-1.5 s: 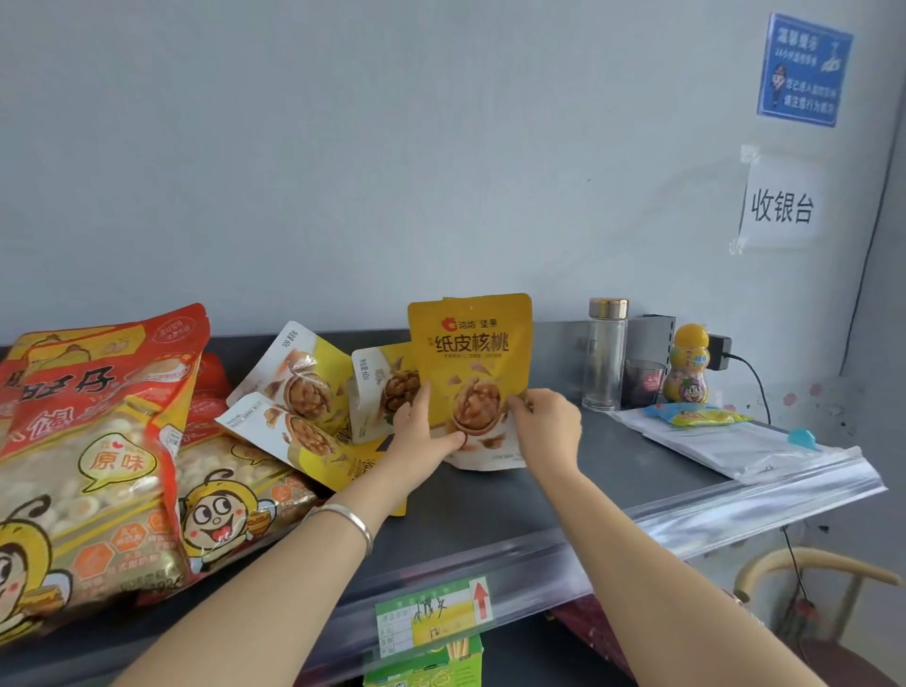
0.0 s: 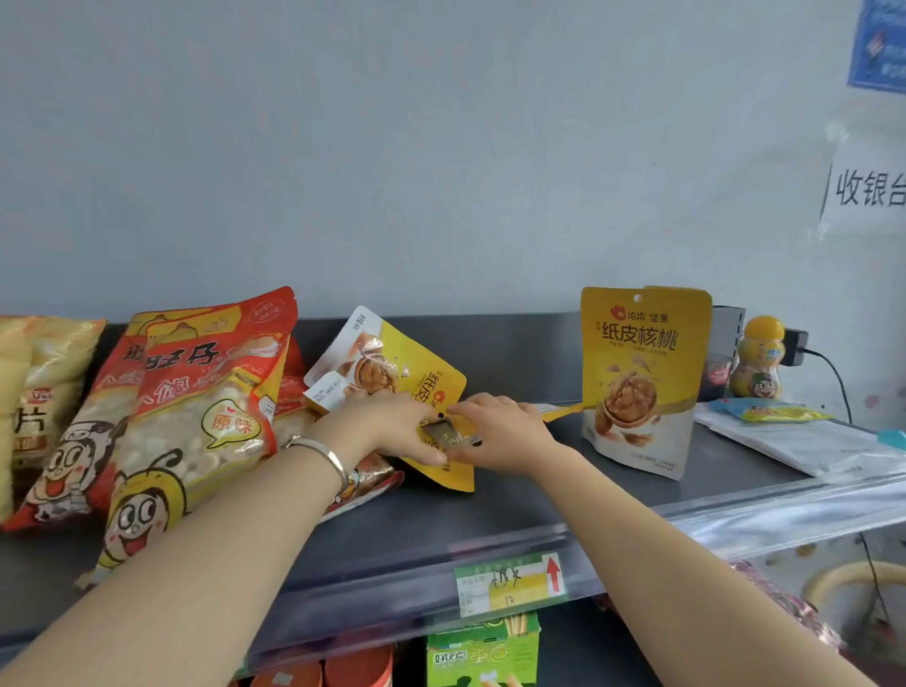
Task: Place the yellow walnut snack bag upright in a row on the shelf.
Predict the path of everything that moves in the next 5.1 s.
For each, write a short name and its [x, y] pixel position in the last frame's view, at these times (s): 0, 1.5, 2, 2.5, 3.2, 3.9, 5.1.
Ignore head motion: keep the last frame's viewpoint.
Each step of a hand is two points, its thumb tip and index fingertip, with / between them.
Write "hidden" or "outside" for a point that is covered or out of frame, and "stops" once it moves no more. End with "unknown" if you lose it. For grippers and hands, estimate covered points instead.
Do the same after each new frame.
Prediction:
yellow walnut snack bag: [429, 442] [495, 371] [493, 373] [494, 375] [497, 374] [500, 335] [520, 380]
yellow walnut snack bag: [388, 373] [384, 377] [386, 381] [387, 385] [382, 377] [444, 365] [438, 371]
left hand: [443, 453]/[437, 409] [427, 365]/[434, 333] [427, 400]/[427, 345] [444, 389]/[426, 347] [441, 368]/[434, 361] [428, 320]/[414, 329] [424, 329]/[442, 354]
right hand: [446, 441]/[445, 404] [531, 345]/[522, 362] [529, 349]/[524, 369] [530, 349]/[524, 369] [533, 349]/[523, 365] [508, 338]/[511, 356] [569, 338]/[576, 357]

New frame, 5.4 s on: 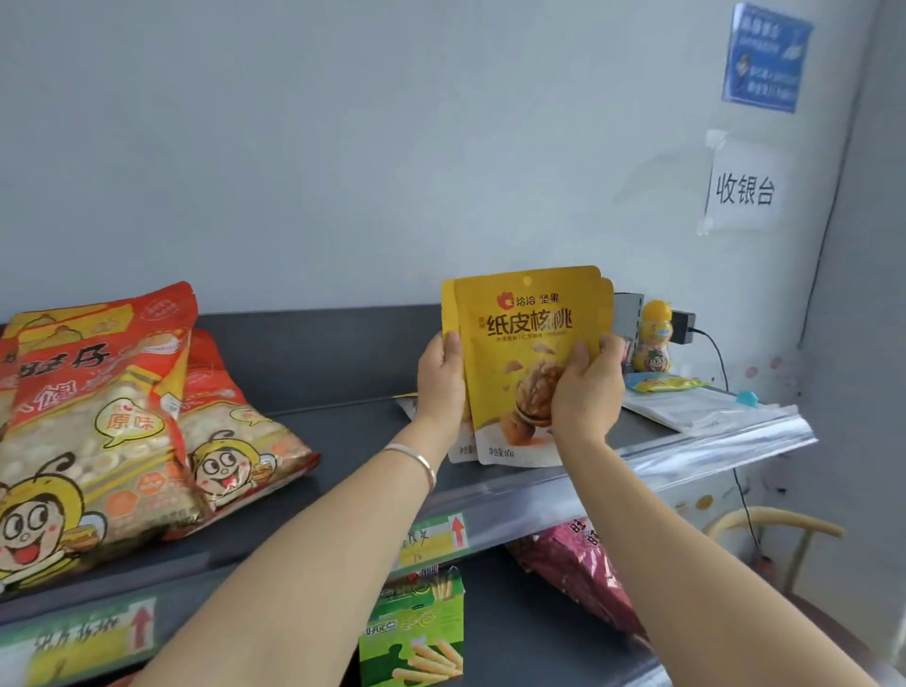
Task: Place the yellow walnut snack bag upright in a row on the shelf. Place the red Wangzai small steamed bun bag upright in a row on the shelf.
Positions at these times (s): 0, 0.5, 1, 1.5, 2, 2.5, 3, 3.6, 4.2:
red Wangzai bun bag with bee cartoon: [88, 436] [88, 436] [88, 436] [134, 438] [130, 427] [277, 302] [338, 314] [313, 336] [279, 262]
left hand: [452, 327]/[474, 338] [460, 334]/[464, 340] [423, 325]/[421, 321] [181, 309]/[181, 300] [21, 378]/[4, 343] [268, 324]/[250, 305] [299, 327]/[276, 311] [272, 375]/[269, 369] [219, 398]/[201, 374]
right hand: [590, 344]/[596, 338] [550, 355]/[581, 320] [475, 355]/[470, 336] [262, 362]/[265, 346] [30, 410]/[152, 331] [267, 272]/[300, 255] [346, 325]/[360, 332] [328, 342]/[344, 338] [221, 396]/[261, 384]

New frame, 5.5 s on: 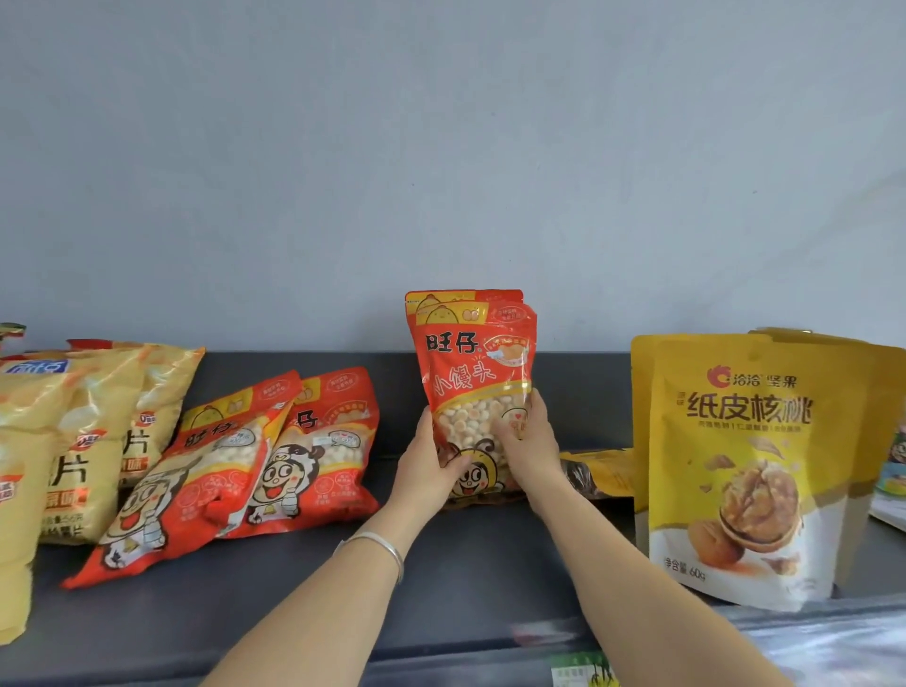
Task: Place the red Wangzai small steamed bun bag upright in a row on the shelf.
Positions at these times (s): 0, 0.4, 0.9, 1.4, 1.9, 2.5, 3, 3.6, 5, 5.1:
red Wangzai bun bag with bee cartoon: [477, 399] [442, 401] stops
red Wangzai bun bag with cow cartoon: [191, 479] [191, 479] [179, 471] [114, 469] [173, 423] [491, 423] [503, 420] stops
red Wangzai bun bag with cow cartoon: [311, 453] [311, 453] [311, 453] [311, 453] [311, 453] [311, 453] [311, 453] [301, 452] [300, 384] [342, 383]
left hand: [470, 451]/[442, 398] [423, 422]/[408, 386] [212, 454]/[197, 425] [189, 465]/[164, 440] [233, 402]/[234, 401] [489, 455]/[471, 406] [507, 481]/[478, 421] [346, 426]/[339, 396] [285, 387]/[295, 375] [328, 375]/[338, 366]
right hand: [496, 412]/[522, 386] [466, 409]/[474, 372] [241, 445]/[265, 407] [179, 456]/[205, 476] [257, 411]/[290, 378] [542, 437]/[531, 430] [551, 427]/[574, 392] [390, 446]/[384, 412] [333, 373]/[365, 378] [383, 366]/[429, 369]

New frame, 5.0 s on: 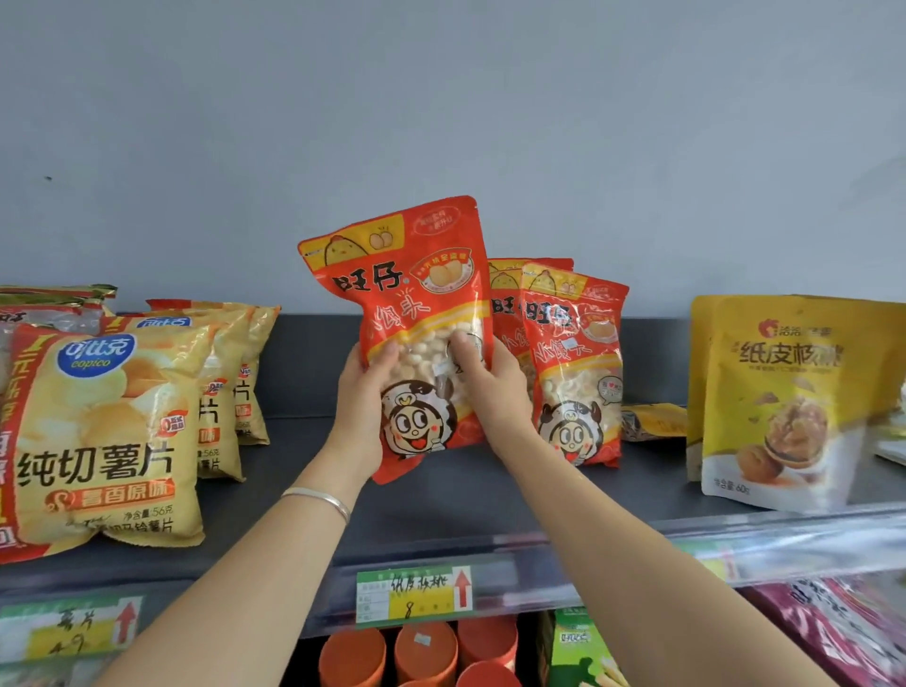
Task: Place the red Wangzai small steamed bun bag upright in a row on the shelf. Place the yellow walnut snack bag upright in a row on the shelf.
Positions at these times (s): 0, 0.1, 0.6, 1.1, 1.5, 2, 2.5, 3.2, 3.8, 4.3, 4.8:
yellow walnut snack bag: [781, 402] [781, 402] [781, 402] [781, 402] [781, 402] [767, 404] [761, 402] [834, 372] [514, 287] [421, 349] [446, 367]
yellow walnut snack bag: [697, 390] [697, 390] [697, 390] [697, 390] [697, 390] hidden hidden [756, 339] [417, 283] [332, 364] [352, 354]
red Wangzai bun bag with cow cartoon: [413, 337] [454, 335] [583, 383] [591, 400] stops
left hand: [403, 339]/[403, 330] [445, 327]/[441, 322] [581, 363]/[550, 340] [601, 387]/[550, 364] [606, 362]/[591, 327] [752, 374]/[697, 320] [726, 352]/[688, 340] [711, 326]/[720, 348] [391, 280]/[405, 292] [309, 357]/[322, 354] [326, 355]/[335, 342]
right hand: [453, 326]/[457, 334] [498, 319]/[512, 326] [636, 368]/[638, 370] [630, 378]/[643, 376] [638, 366]/[642, 332] [830, 380]/[881, 349] [851, 398]/[871, 425] outside [596, 277]/[581, 290] [476, 336]/[463, 341] [489, 357]/[482, 347]

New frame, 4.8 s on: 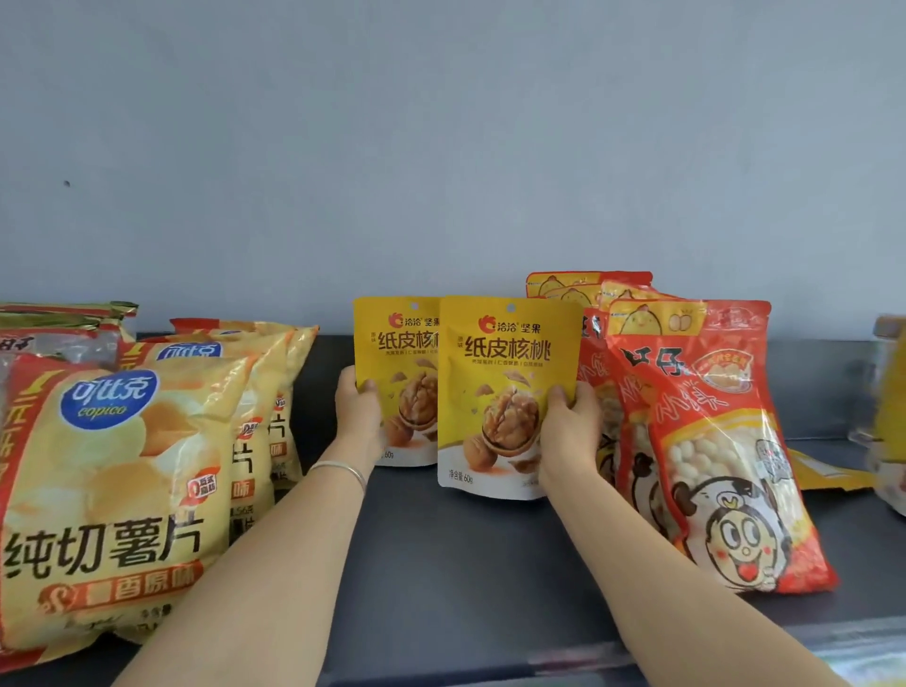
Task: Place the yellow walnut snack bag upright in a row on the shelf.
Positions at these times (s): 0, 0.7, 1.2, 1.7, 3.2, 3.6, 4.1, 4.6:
yellow walnut snack bag: [892, 418] [892, 418] [892, 418] [892, 418] outside outside [605, 324] [422, 406]
yellow walnut snack bag: [505, 397] [493, 399] [427, 393] [444, 391] stops
yellow walnut snack bag: [399, 381] [395, 378] hidden hidden hidden [495, 385] stops
left hand: [368, 382]/[378, 366] [375, 385]/[347, 360] [379, 410]/[357, 376] [399, 365]/[390, 332] outside/[872, 363] outside [569, 319]/[601, 329] [371, 413]/[389, 411]
right hand: [563, 389]/[552, 376] [550, 388]/[538, 378] [477, 399]/[464, 389] [494, 361]/[499, 342] outside outside [714, 314]/[704, 301] [475, 399]/[460, 386]

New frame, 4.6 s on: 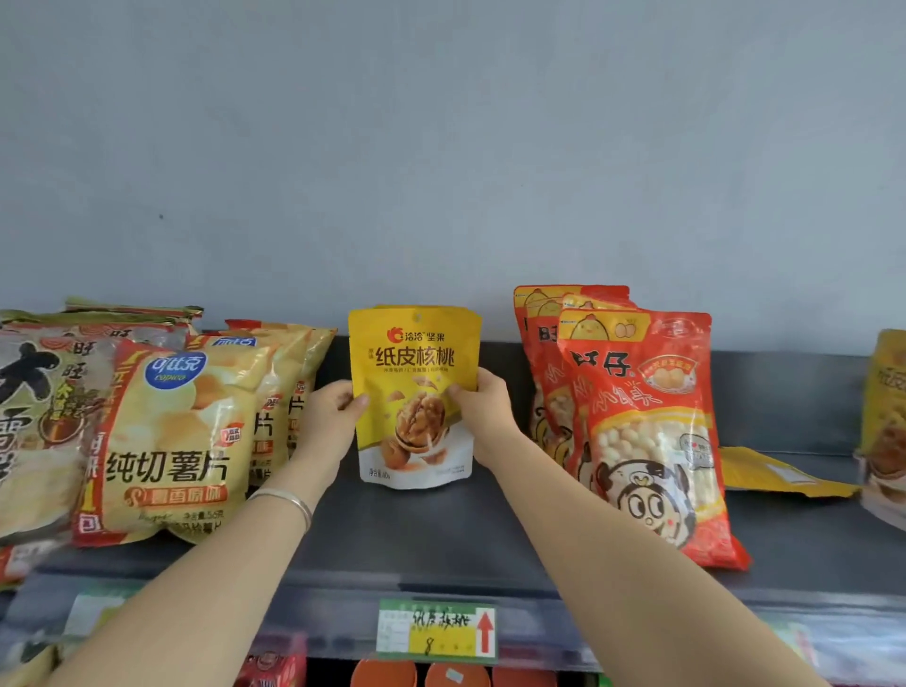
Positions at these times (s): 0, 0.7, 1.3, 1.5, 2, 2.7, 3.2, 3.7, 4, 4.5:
yellow walnut snack bag: [886, 425] [886, 425] [886, 425] [886, 425] outside outside outside [657, 256] [508, 330] [467, 413]
yellow herbal walnut snack bag: [779, 475] [779, 475] [779, 475] [779, 475] [756, 468] [777, 426] [869, 283] [538, 249] [387, 366] [369, 407]
left hand: [364, 396]/[378, 395] [387, 387]/[387, 379] [760, 407]/[739, 401] [836, 440]/[818, 433] [793, 490]/[768, 464] [759, 433]/[782, 403] [823, 305]/[835, 279] [524, 288]/[514, 245] [392, 377]/[387, 346] [373, 432]/[371, 405]
right hand: [451, 390]/[438, 378] [481, 385]/[479, 358] [867, 385]/[901, 332] [900, 409]/outside outside outside outside [646, 292]/[619, 302] [526, 356]/[512, 372] [497, 429]/[491, 427]

